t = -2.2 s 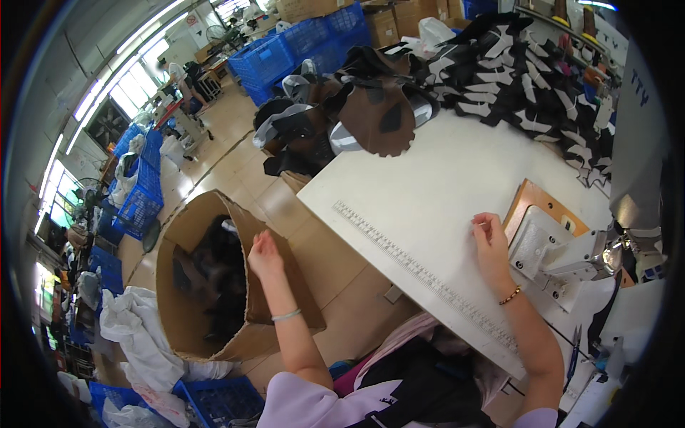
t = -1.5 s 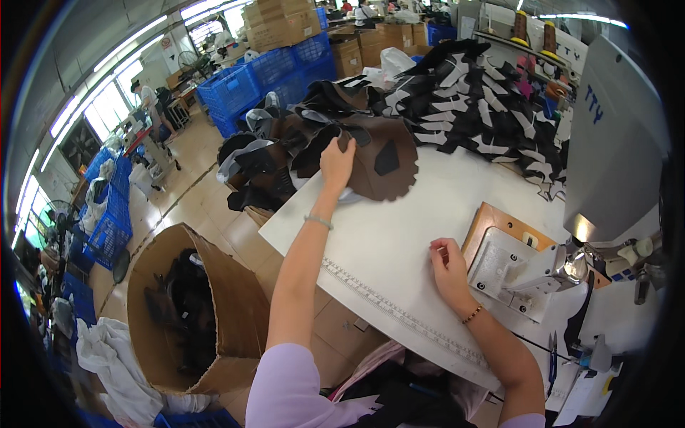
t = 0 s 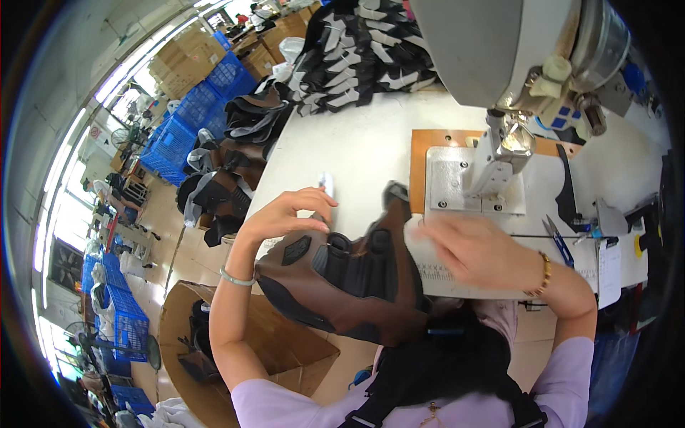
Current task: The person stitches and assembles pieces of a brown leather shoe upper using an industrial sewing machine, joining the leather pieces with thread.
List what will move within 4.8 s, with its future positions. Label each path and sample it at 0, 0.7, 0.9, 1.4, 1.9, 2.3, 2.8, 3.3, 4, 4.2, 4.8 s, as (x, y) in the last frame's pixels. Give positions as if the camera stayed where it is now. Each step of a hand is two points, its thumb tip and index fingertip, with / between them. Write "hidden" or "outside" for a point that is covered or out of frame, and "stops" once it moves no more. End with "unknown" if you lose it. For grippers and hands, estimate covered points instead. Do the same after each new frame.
brown and black leather shoe upper: (348, 280) (426, 267) (464, 256) (485, 233) (488, 226) (479, 211) (483, 205) (475, 207) (472, 186) (507, 199) (509, 195)
left hand: (327, 230)/(325, 225) (456, 228)/(448, 216) (475, 202)/(469, 193) (486, 155)/(478, 148) (479, 126)/(481, 101) (450, 110)/(447, 87) (447, 119)/(450, 94) (435, 111)/(438, 90) (517, 223)/(525, 166) (495, 190)/(489, 178) (472, 216)/(479, 228)
right hand: (432, 254)/(428, 244) (483, 272)/(493, 257) (506, 254)/(523, 243) (526, 205)/(538, 201) (532, 185)/(527, 186) (521, 199)/(529, 198) (520, 200)/(529, 197) (518, 202)/(529, 199) (518, 202)/(534, 192) (516, 192)/(535, 195) (523, 184)/(531, 210)

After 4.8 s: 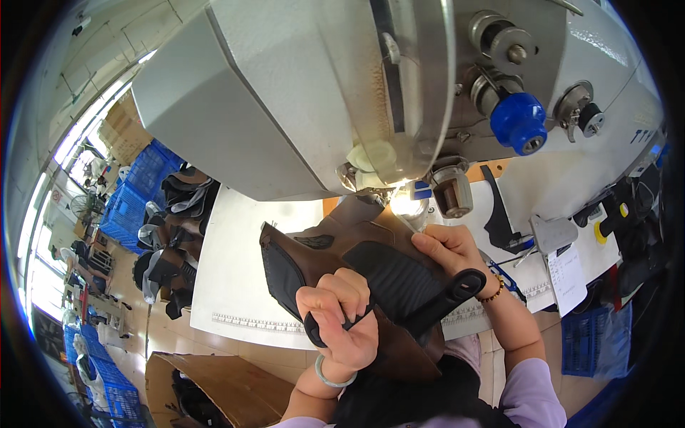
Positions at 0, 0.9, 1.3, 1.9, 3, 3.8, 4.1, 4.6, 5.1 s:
brown and black leather shoe upper: (369, 276) (368, 273) (365, 268) (356, 264) (350, 257) (342, 253) (339, 249) (331, 247) (334, 245)
left hand: (314, 312)/(338, 313) (358, 324)/(313, 310) (346, 324)/(297, 295) (305, 287)/(267, 243) (286, 225)/(275, 195) (274, 166)/(292, 162) (282, 158)/(301, 156) (302, 159)/(305, 146) (307, 161)/(307, 145)
right hand: (416, 239)/(434, 259) (412, 233)/(429, 256) (409, 231)/(417, 254) (394, 232)/(394, 249) (391, 237)/(395, 239) (390, 235)/(402, 243) (389, 237)/(402, 249) (381, 234)/(399, 249) (394, 234)/(392, 246)

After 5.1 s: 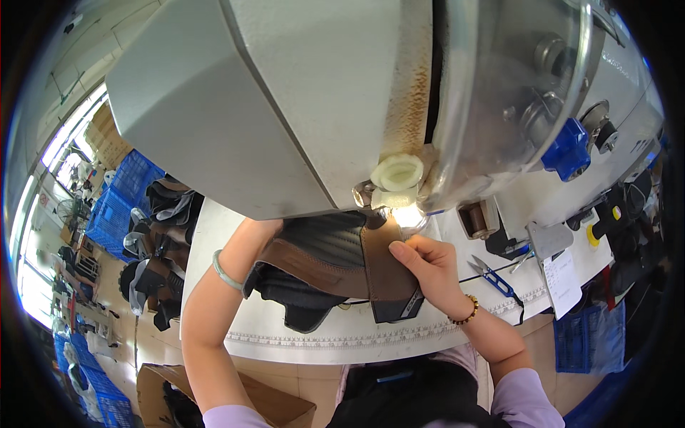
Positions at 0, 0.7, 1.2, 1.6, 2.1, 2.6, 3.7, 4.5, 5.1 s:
brown and black leather shoe upper: (330, 260) (326, 250) (329, 242) (323, 250) (333, 250) (333, 252) (334, 246) (337, 243) (332, 236)
left hand: (299, 171)/(298, 154) (259, 161)/(257, 140) (291, 271)/(301, 259) (351, 270)/(372, 248) (368, 281)/(382, 250) (381, 281)/(380, 252) (365, 282)/(379, 255) (359, 268)/(374, 232) (358, 268)/(395, 244)
right hand: (394, 249)/(391, 261) (372, 266)/(373, 257) (360, 259)/(364, 251) (384, 261)/(385, 256) (408, 272)/(399, 266) (418, 261)/(397, 271) (405, 264)/(397, 273) (409, 243)/(406, 266) (391, 184)/(383, 179)

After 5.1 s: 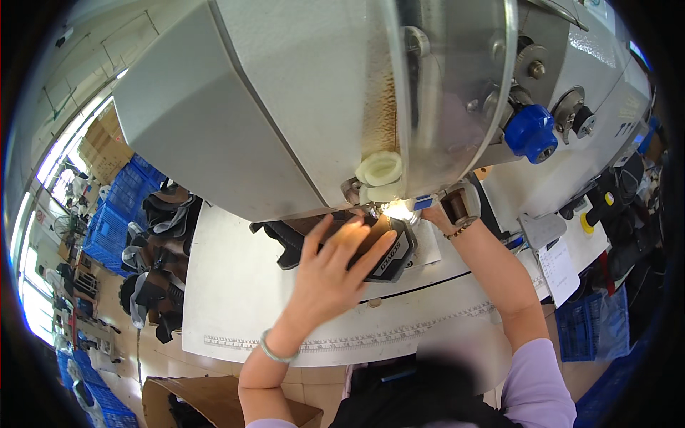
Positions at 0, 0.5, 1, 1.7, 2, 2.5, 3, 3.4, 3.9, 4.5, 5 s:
brown and black leather shoe upper: (326, 238) (350, 235) (350, 233) (346, 227) (347, 227) (346, 225) (350, 226) (352, 223) (351, 223) (346, 228) (316, 235)
left hand: (354, 268)/(389, 242) (347, 271)/(374, 242) (359, 234)/(371, 227) (357, 230)/(365, 215) (360, 227)/(366, 220) (363, 223)/(367, 220) (340, 213)/(355, 209) (344, 209)/(354, 208) (342, 209)/(353, 206) (327, 205)/(344, 200) (335, 230)/(339, 215)
right hand: (383, 185)/(374, 180) (397, 163)/(384, 156) (410, 175)/(397, 168) (409, 183)/(399, 177) (410, 181)/(401, 174) (412, 180)/(408, 171) (422, 169)/(403, 166) (421, 165)/(402, 164) (413, 165)/(398, 162) (396, 166)/(387, 163) (388, 258)/(379, 244)

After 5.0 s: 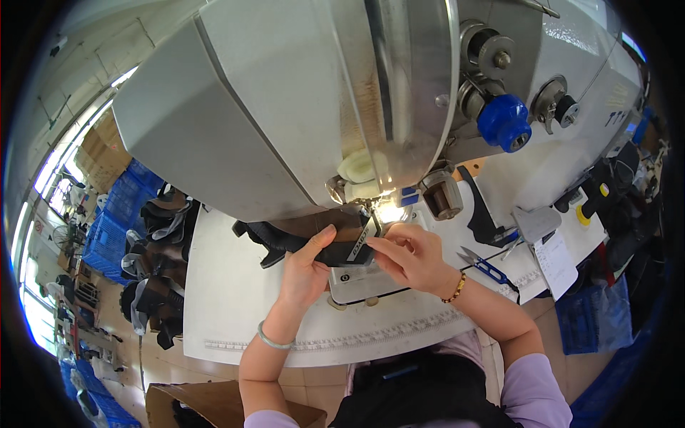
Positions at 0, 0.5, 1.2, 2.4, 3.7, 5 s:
brown and black leather shoe upper: (310, 235) (318, 238) (314, 232) (292, 241) (294, 261) (291, 254)
left hand: (328, 230)/(332, 216) (325, 225)/(327, 212) (321, 217)/(321, 204) (324, 226)/(325, 213) (339, 259)/(329, 225) (333, 222)/(331, 215)
right hand: (381, 255)/(371, 241) (380, 253)/(368, 240) (374, 245)/(365, 229) (377, 249)/(363, 235) (384, 250)/(374, 238) (379, 249)/(365, 229)

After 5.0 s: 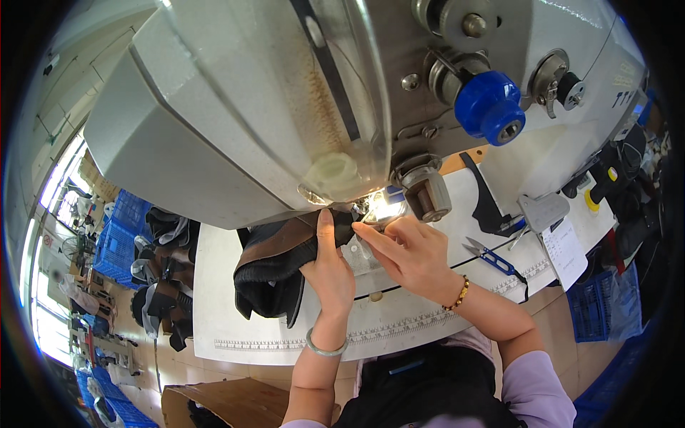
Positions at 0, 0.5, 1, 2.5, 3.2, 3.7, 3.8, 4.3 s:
brown and black leather shoe upper: (287, 255) (283, 258) (289, 263) (331, 310) (333, 311) (328, 312) (329, 313) (324, 309)
left hand: (329, 220)/(326, 212) (324, 218)/(335, 214) (322, 223)/(334, 213) (321, 249)/(310, 221) (358, 238)/(355, 224) (365, 229)/(360, 226) (361, 230)/(354, 228) (365, 221)/(364, 227)
right hand: (377, 245)/(359, 226) (371, 243)/(357, 226) (375, 245)/(357, 224) (376, 369)/(375, 351) (378, 246)/(386, 260) (369, 253)/(385, 270) (370, 253)/(385, 269) (366, 251)/(378, 266)

